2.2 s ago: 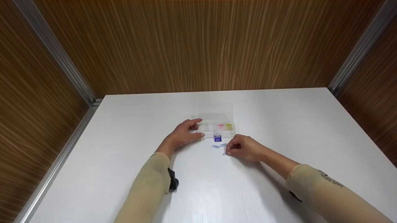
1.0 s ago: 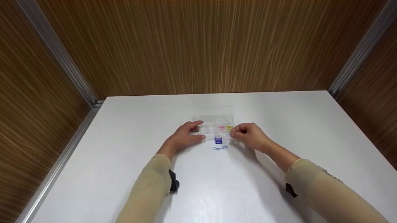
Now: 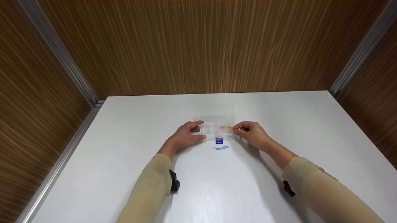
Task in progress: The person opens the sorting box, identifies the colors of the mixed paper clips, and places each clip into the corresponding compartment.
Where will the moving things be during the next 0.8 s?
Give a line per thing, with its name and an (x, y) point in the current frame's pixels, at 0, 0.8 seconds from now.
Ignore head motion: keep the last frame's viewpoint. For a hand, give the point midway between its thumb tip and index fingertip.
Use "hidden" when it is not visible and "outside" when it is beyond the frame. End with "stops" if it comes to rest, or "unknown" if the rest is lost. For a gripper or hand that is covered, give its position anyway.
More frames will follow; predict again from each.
right hand: (237, 130) (231, 145)

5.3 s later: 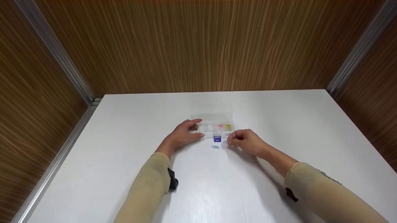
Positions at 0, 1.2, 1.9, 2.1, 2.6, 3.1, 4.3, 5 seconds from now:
blue paper clip: (226, 143) (229, 130) hidden hidden hidden hidden hidden hidden
right hand: (233, 141) (234, 126) (233, 127) (229, 132) (221, 143) (220, 146) (219, 148) (221, 150)

